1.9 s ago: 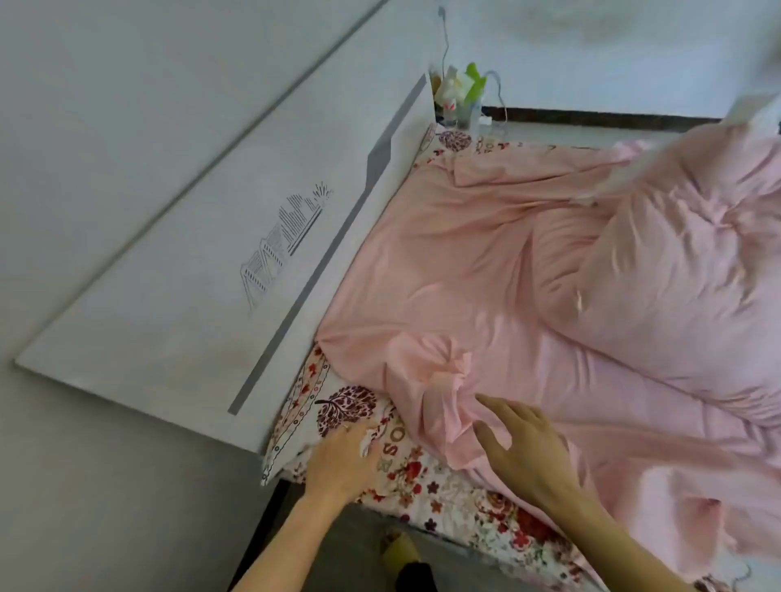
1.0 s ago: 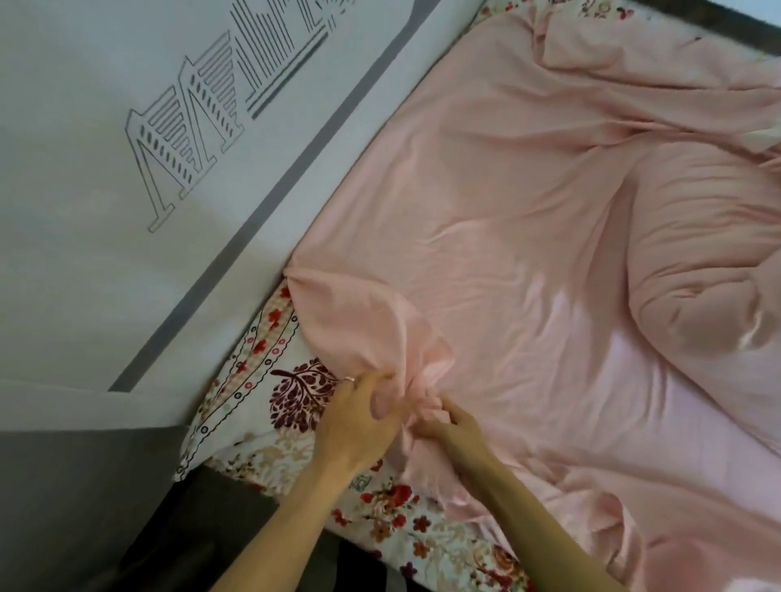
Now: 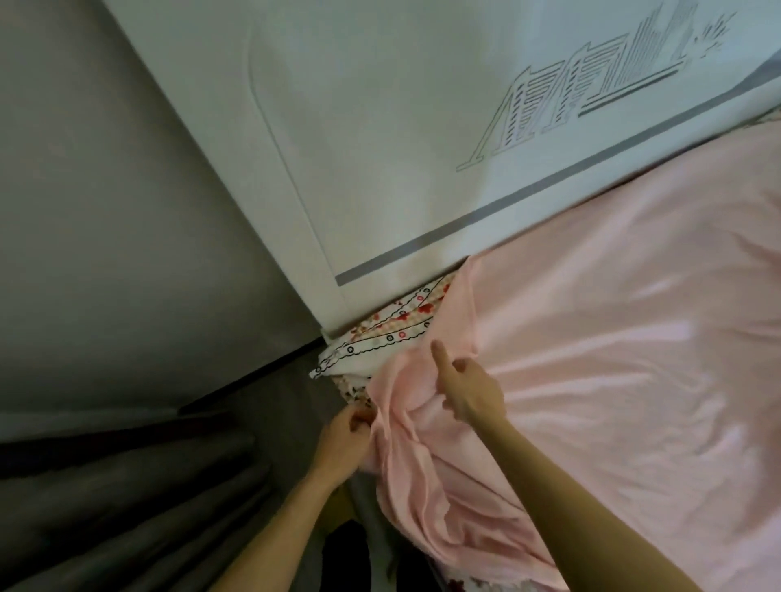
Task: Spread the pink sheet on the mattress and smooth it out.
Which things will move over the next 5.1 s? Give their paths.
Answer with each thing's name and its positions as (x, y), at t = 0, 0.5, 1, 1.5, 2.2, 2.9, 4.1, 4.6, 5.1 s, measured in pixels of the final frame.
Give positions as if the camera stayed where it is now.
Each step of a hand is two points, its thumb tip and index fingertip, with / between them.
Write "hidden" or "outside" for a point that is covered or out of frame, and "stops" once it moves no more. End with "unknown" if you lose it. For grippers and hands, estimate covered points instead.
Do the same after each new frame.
pink bed sheet: (622, 366) (551, 344) (523, 351) (566, 346) (559, 333) (535, 351) (685, 284) (682, 283) (698, 276)
left hand: (377, 418)/(383, 416) (298, 376)/(305, 376) (295, 357)/(288, 347) (309, 330)/(312, 337) (311, 334)/(310, 335) (344, 346)/(341, 335) (488, 283)/(514, 251) (513, 280)/(502, 253) (517, 280)/(504, 267)
right hand: (434, 337)/(441, 378) (385, 326)/(388, 326) (352, 354)/(352, 340) (382, 294)/(389, 325) (411, 283)/(404, 291) (389, 315)/(404, 295) (564, 211)/(561, 208) (557, 224)/(549, 211) (557, 228)/(555, 228)

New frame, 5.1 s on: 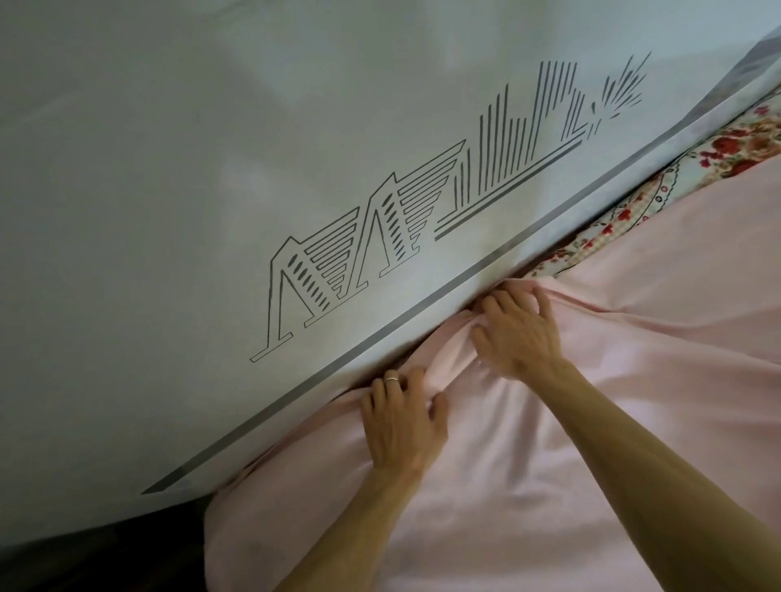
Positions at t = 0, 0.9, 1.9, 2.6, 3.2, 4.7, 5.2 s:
pink bed sheet: (659, 403) (609, 454) (414, 562) (581, 559) (728, 433) outside (779, 297)
left hand: (434, 402)/(418, 382) (323, 449)/(306, 476) (166, 530)/(166, 512) (324, 523)/(312, 480) (444, 420)/(450, 376) (606, 278)/(599, 244) (602, 244)/(590, 223)
right hand: (478, 325)/(482, 316) (423, 370)/(424, 359) (246, 515)/(257, 474) (385, 521)/(411, 463) (523, 396)/(556, 364) (666, 170)/(663, 149) (625, 203)/(634, 194)

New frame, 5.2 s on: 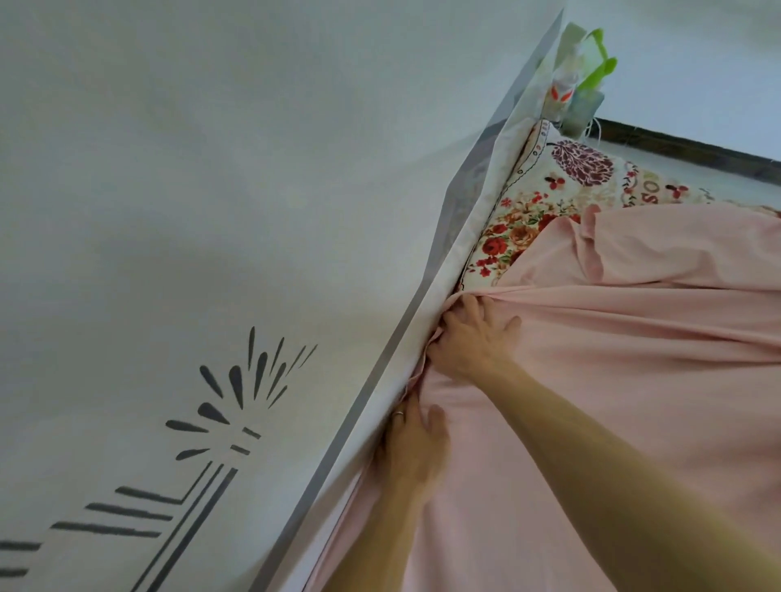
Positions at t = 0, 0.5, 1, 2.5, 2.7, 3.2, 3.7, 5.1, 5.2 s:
pink bed sheet: (622, 403) (639, 407) (655, 394) (686, 370) (689, 370) (688, 355) (677, 357) (671, 373) (669, 368)
left hand: (433, 404)/(412, 375) (462, 400)/(430, 390) (485, 441)/(463, 412) (528, 277)/(510, 265) (535, 293)/(536, 266) (488, 242)/(499, 234) (463, 275)/(461, 277) (514, 279)/(479, 259) (514, 275)/(481, 262)
right hand: (435, 340)/(442, 320) (450, 323)/(462, 296) (463, 318)/(488, 295) (510, 366)/(580, 312) (518, 368)/(578, 312) (542, 360)/(569, 331) stops

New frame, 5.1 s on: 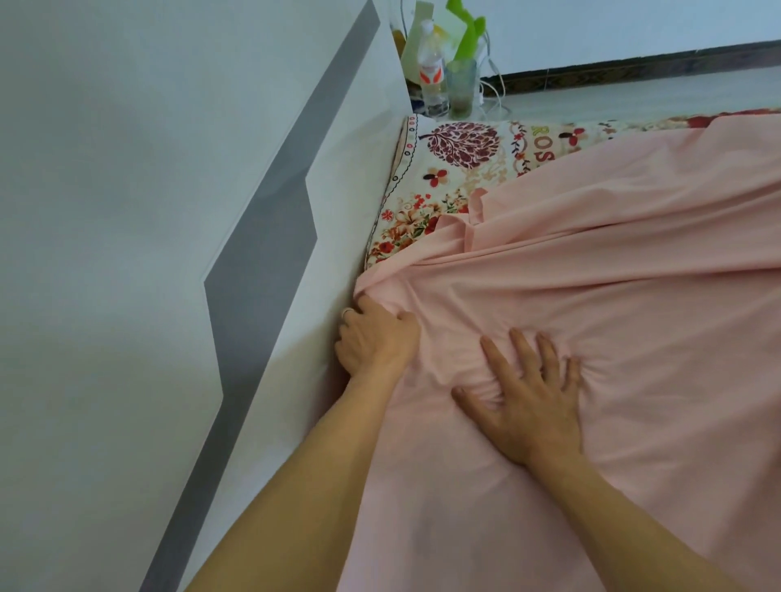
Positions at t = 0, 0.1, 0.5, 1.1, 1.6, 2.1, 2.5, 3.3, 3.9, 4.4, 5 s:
pink bed sheet: (598, 366) (595, 360) (611, 361) (614, 357) (586, 379) (647, 461) outside hidden hidden hidden hidden
left hand: (396, 314)/(358, 300) (395, 309)/(366, 301) (388, 266)/(379, 271) (377, 277)/(359, 276) (413, 375)/(393, 331) (408, 392)/(387, 354) outside unknown
right hand: (458, 390)/(487, 341) (458, 390)/(486, 340) (457, 389)/(485, 341) (459, 387)/(486, 340) (457, 389)/(485, 337) (473, 520)/(512, 435) outside unknown

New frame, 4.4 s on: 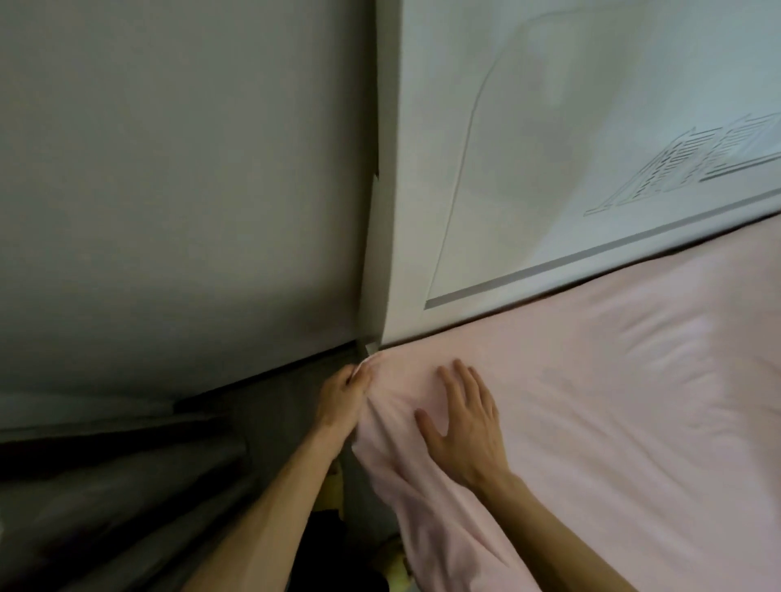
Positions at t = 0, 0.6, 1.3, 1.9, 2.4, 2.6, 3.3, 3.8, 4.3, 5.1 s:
pink bed sheet: (622, 427) (654, 422) (765, 443) outside outside outside outside outside outside outside
left hand: (367, 363)/(375, 378) (368, 371)/(364, 374) (537, 385)/(529, 370) (667, 297)/(677, 273) (724, 294)/(735, 279) (733, 275)/(734, 259) outside outside outside (772, 285)/(766, 264)
right hand: (417, 407)/(444, 360) (504, 368)/(536, 342) (647, 465)/(691, 479) (699, 363)/(737, 363) (746, 325)/(774, 316) (776, 343)/outside outside outside outside outside

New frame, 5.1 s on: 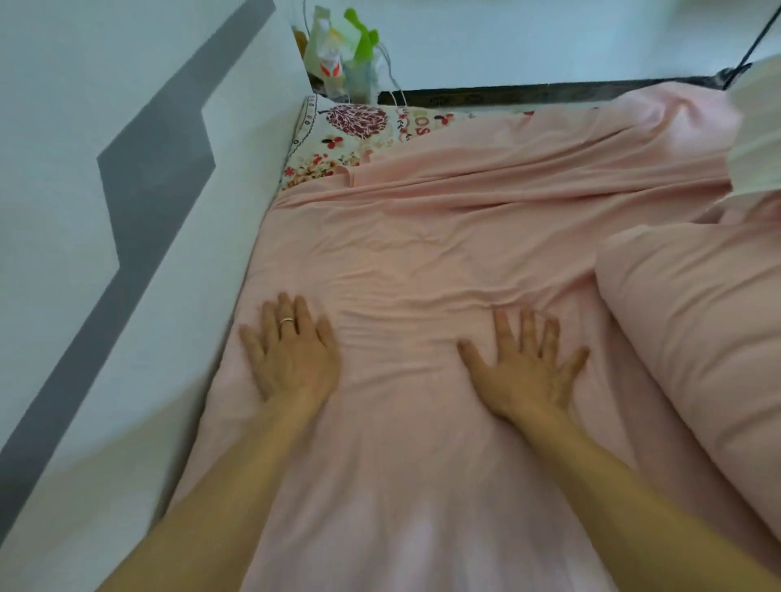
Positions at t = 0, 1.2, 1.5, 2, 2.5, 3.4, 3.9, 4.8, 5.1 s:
pink bed sheet: (488, 323) outside outside hidden outside hidden hidden hidden hidden
left hand: (321, 317)/(299, 296) outside unknown
right hand: (470, 339)/(507, 309) outside unknown

